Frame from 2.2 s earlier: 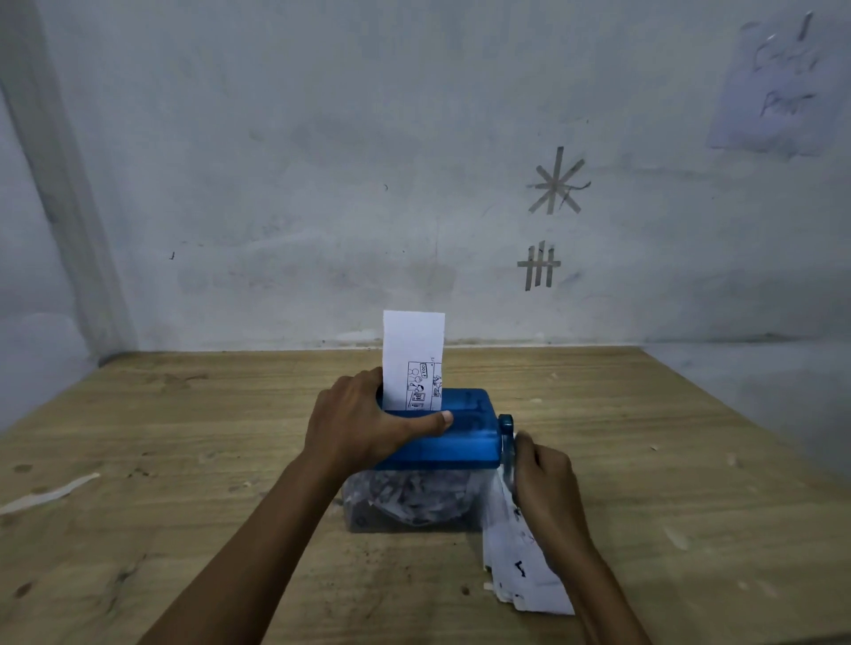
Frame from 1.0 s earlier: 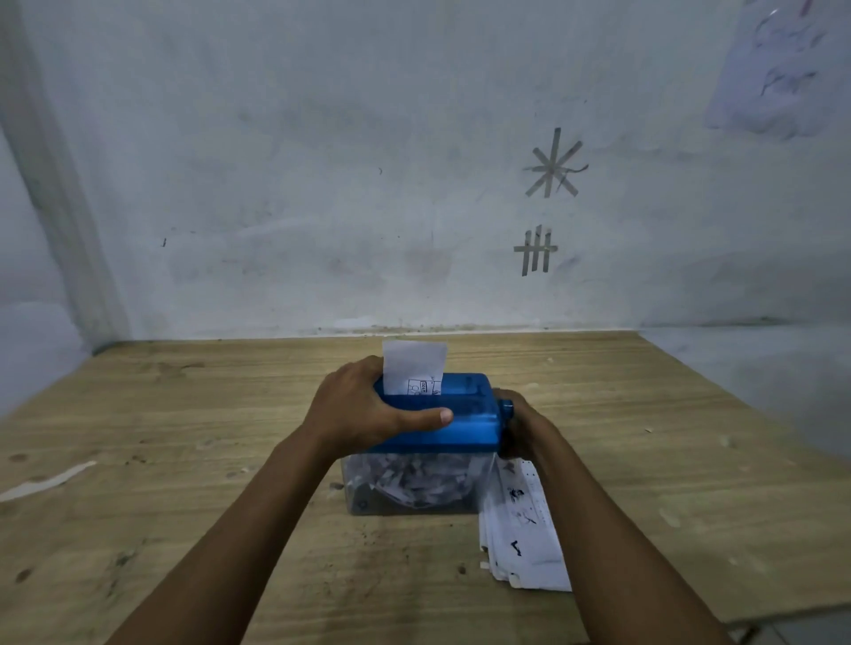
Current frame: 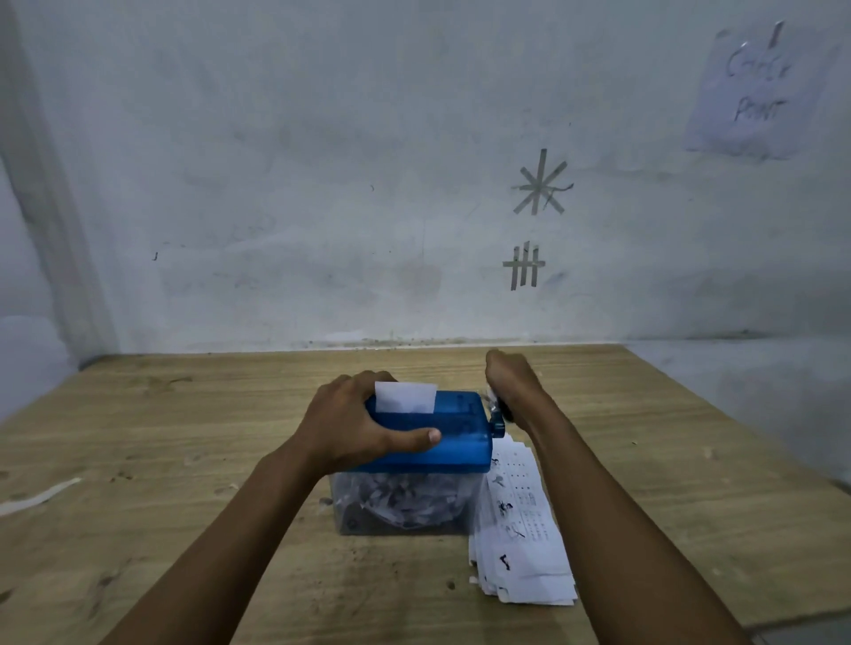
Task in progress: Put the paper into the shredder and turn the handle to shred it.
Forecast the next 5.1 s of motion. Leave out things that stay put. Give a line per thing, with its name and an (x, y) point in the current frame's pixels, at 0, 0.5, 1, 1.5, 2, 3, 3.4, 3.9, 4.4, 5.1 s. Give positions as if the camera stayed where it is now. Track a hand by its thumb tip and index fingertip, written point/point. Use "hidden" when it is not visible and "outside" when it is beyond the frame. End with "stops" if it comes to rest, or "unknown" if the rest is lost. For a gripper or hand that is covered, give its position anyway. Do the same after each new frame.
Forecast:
shredder crank handle: (497, 412) (497, 455) (502, 413) (482, 411) (475, 442) (479, 449) stops
paper strip with pictures and text: (521, 508) (521, 508) (521, 508) (521, 508) (521, 508) (509, 510) (515, 513) (540, 511) (550, 477) (390, 365)
left hand: (437, 430)/(402, 403) (444, 434)/(404, 393) (441, 442)/(410, 394) (423, 431)/(397, 389) (423, 419)/(390, 386) (421, 420)/(391, 383) (423, 422)/(391, 384) (419, 420)/(391, 382) (421, 423)/(391, 383) (414, 401)/(375, 351)
right hand: (494, 370)/(487, 380) (506, 439)/(492, 471) (521, 340)/(510, 386) (475, 385)/(470, 392) (484, 427)/(474, 452) (527, 484)/(543, 488) (535, 483)/(544, 481) (551, 474)/(566, 488) (558, 419)/(557, 431) (425, 347)/(425, 332)

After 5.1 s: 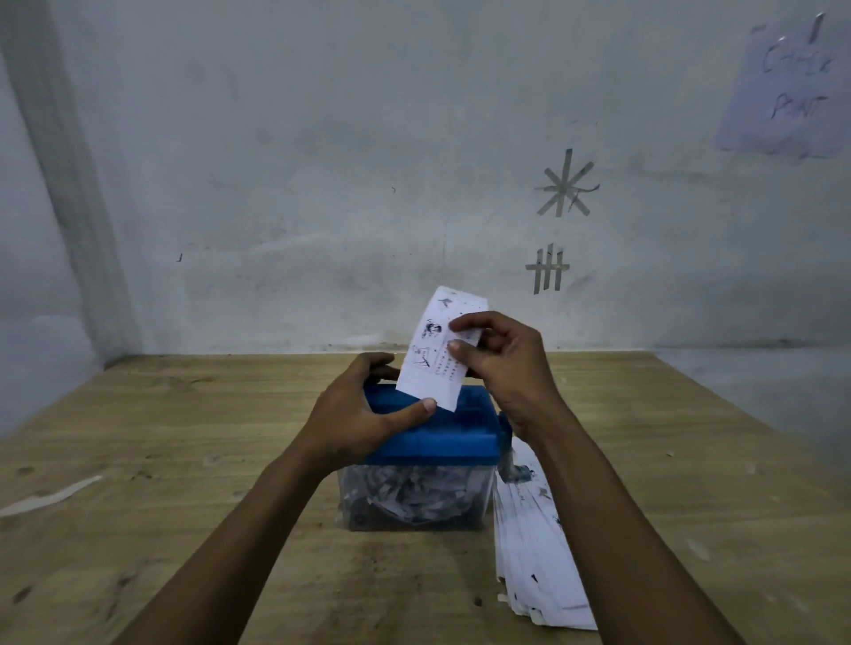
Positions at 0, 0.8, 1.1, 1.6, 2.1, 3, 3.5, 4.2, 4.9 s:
shredder crank handle: (511, 459) (505, 424) (505, 426) (516, 416) (529, 405) (509, 441) (510, 462) (522, 430) (507, 402)
paper strip with pictures and text: (439, 348) (394, 376) (395, 380) (394, 379) (396, 373) (394, 373) (397, 372) (401, 369) (387, 368)
left hand: (440, 404)/(398, 353) (392, 386)/(398, 367) (392, 389)/(398, 370) (393, 391)/(399, 367) (395, 388)/(398, 361) (395, 393)/(398, 381) (394, 391)/(397, 384) (433, 405)/(400, 373) (437, 423)/(411, 361)
right hand: (451, 348)/(452, 333) (472, 406)/(484, 424) (472, 404)/(504, 424) (456, 397)/(503, 419) (503, 398)/(490, 407) (511, 410)/(494, 422) (505, 406)/(497, 456) (508, 405)/(508, 430) (492, 350)/(505, 385)

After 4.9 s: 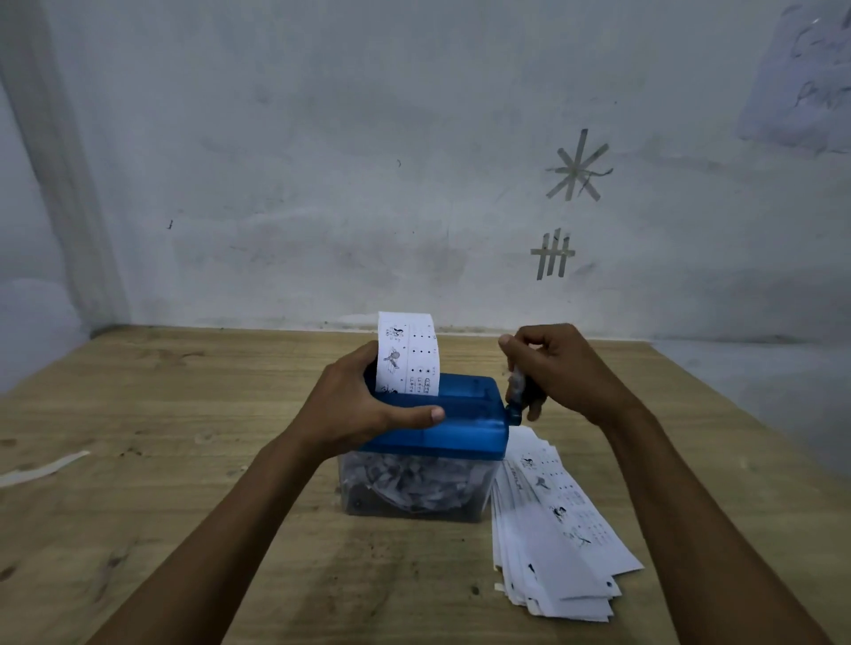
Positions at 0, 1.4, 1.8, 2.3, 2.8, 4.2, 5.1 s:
shredder crank handle: (516, 395) (513, 415) (520, 428) (512, 394) (518, 434) (528, 457) (528, 457)
paper strip with pictures and text: (565, 505) (565, 505) (565, 505) (565, 505) hidden (558, 493) (567, 384)
left hand: (444, 414)/(416, 347) (449, 416)/(415, 366) (452, 411)/(404, 381) (446, 418)/(407, 377) (450, 415)/(406, 370) (448, 411)/(409, 372) (447, 409)/(412, 375)
right hand: (501, 339)/(511, 376) (487, 384)/(483, 398) (538, 413)/(526, 457) (511, 346)/(503, 365) (525, 439)/(517, 470) (537, 503)/(586, 514) (573, 377)/(573, 371)

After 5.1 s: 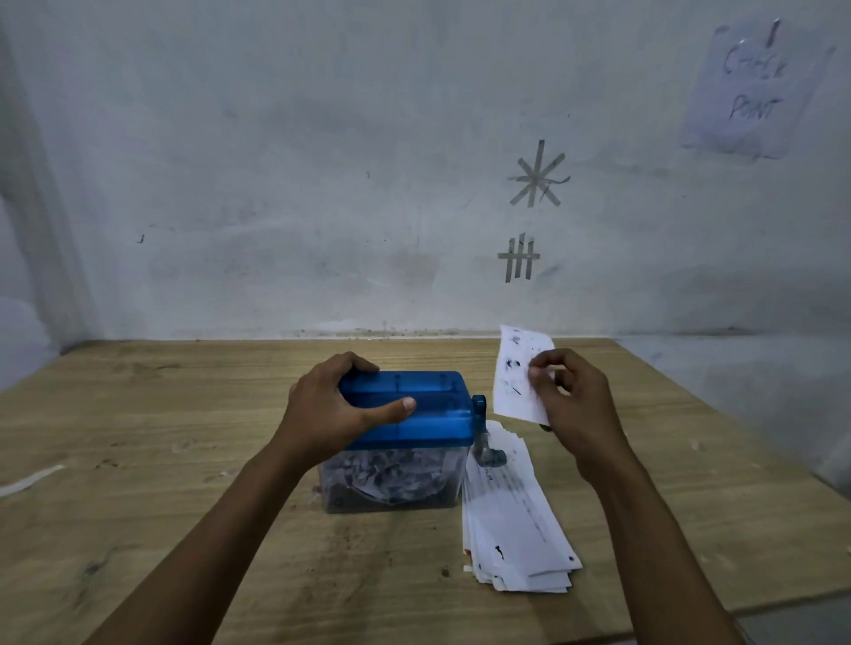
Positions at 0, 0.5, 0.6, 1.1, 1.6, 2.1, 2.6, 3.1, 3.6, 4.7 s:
shredder crank handle: (483, 436) (483, 436) (483, 436) (483, 436) (485, 417) (488, 403) (491, 390) (488, 413) (481, 420) (476, 382)
paper strip with pictures and text: (521, 375) (393, 341) (385, 343) (382, 360) (380, 367) (382, 372) (384, 369) (393, 369) (389, 356) (389, 356)
left hand: (410, 402)/(381, 374) (404, 396)/(369, 354) (399, 392)/(367, 351) (371, 375)/(375, 370) (370, 377)/(374, 364) (368, 381)/(370, 371) (371, 378)/(366, 376) (405, 398)/(383, 376) (422, 402)/(385, 370) (415, 409)/(383, 369)
right hand: (530, 369)/(529, 363) (406, 343)/(416, 335) (397, 348)/(408, 340) (400, 354)/(409, 348) (460, 396)/(477, 414) (449, 383)/(482, 404) (483, 387)/(471, 390) (463, 384)/(464, 412) (481, 430)/(474, 440) (466, 359)/(462, 373)

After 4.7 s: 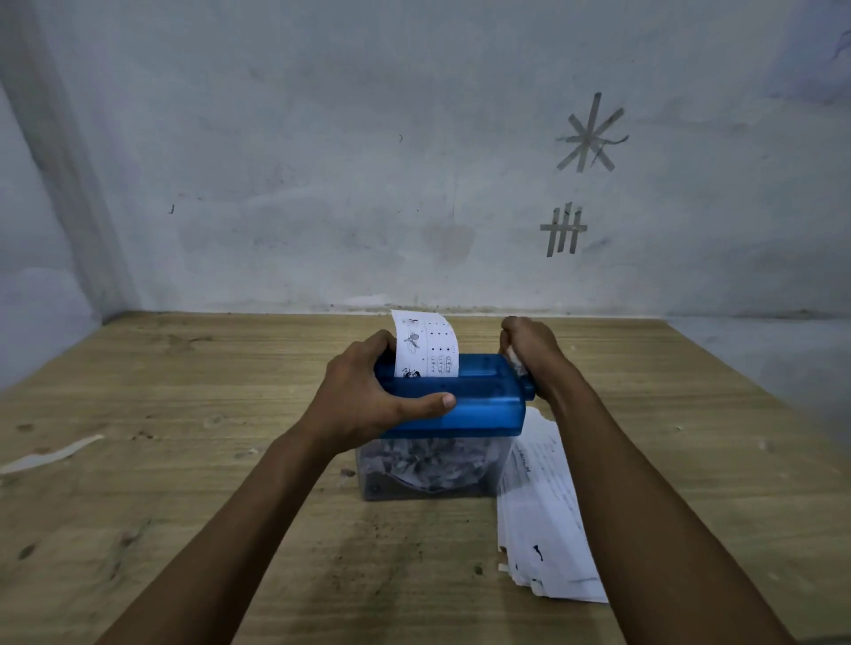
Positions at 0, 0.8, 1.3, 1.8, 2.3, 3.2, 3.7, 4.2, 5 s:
shredder crank handle: (520, 370) (536, 386) (526, 393) (536, 398) (527, 379) (547, 404) (537, 400) (537, 415) (527, 420)
right hand: (506, 342)/(502, 357) (556, 306)/(548, 354) (504, 379)/(494, 393) (560, 325)/(550, 370) (513, 316)/(515, 338) (587, 329)/(561, 385) (502, 368)/(501, 373) (551, 402)/(537, 441) (529, 418)/(516, 424)

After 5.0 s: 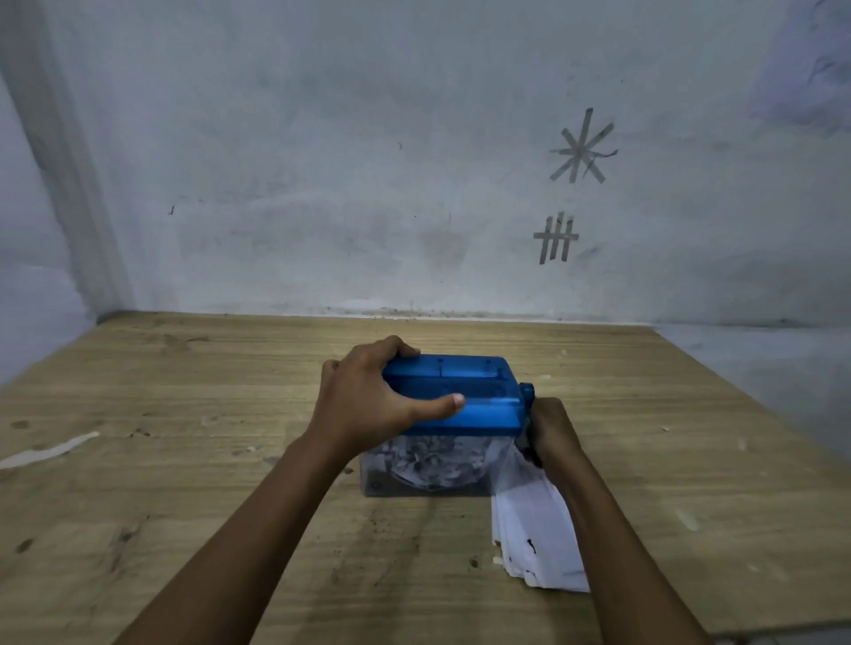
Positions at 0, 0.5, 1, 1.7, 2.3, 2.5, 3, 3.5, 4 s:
shredder crank handle: (527, 418) (548, 442) (548, 442) (548, 442) (548, 442) (548, 442) (548, 442) (551, 408) (551, 394)
paper strip with faint writing: (543, 512) (559, 502) (580, 478) (564, 350) (459, 330) (457, 334) (459, 322) (441, 357) (440, 353)
left hand: (462, 399)/(423, 360) (462, 403)/(424, 361) (463, 400)/(424, 360) (459, 398)/(425, 361) (453, 381)/(419, 345) (451, 381)/(420, 342) (423, 350)/(425, 331) (418, 364)/(415, 333) (420, 365)/(416, 331)
right hand: (524, 422)/(513, 427) (531, 478)/(573, 486) (576, 475)/(582, 475) (545, 329)/(552, 312) (453, 329)/(462, 319) (449, 331)/(457, 321) (464, 323)/(469, 312) (515, 388)/(527, 399) (508, 376)/(528, 395)

